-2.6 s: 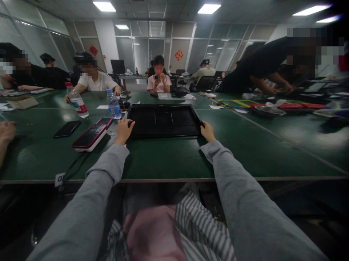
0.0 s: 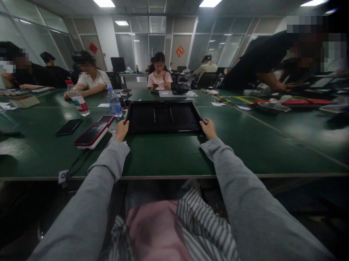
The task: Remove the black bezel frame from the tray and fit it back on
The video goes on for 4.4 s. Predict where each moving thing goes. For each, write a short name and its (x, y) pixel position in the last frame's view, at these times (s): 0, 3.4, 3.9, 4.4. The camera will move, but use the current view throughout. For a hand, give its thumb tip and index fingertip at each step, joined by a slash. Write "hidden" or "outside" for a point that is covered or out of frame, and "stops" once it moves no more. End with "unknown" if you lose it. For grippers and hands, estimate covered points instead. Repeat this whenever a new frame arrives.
black rectangular bezel frame: (164, 116) (269, 113) (202, 101) (166, 104)
black plastic tray panel: (164, 117) (259, 121) stops
right hand: (201, 122)/(205, 118) (271, 136)/(305, 127) (217, 113)/(225, 101) (206, 116)/(216, 107)

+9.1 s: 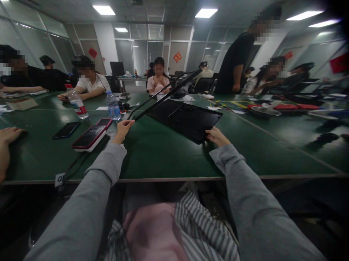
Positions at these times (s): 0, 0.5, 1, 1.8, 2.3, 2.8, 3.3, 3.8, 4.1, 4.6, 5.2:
black rectangular bezel frame: (164, 96) (168, 112) (172, 116) (166, 119) stops
black plastic tray panel: (185, 119) (169, 118) (169, 118) (169, 118) (166, 121) stops
left hand: (135, 120)/(133, 123) (142, 124)/(139, 122) (147, 126)/(144, 124) (144, 133)/(138, 134) (131, 126)/(128, 125) stops
right hand: (205, 131)/(206, 125) (214, 113)/(208, 117) (206, 125)/(208, 118) (202, 127)/(201, 120) (201, 128)/(202, 123) (201, 127)/(201, 122) (200, 128)/(201, 122) (198, 125)/(200, 121) (200, 126)/(200, 122) stops

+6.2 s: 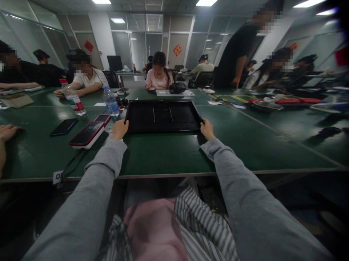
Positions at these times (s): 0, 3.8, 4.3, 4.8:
black rectangular bezel frame: (163, 116) (267, 99) (196, 91) (163, 101)
black plastic tray panel: (163, 117) (251, 121) stops
left hand: (128, 121)/(126, 123) (125, 120)/(126, 120) (121, 118)/(121, 117) (121, 113)/(123, 116)
right hand: (201, 122)/(201, 119) (258, 127)/(287, 122) (217, 110)/(226, 100) (203, 114)/(206, 105)

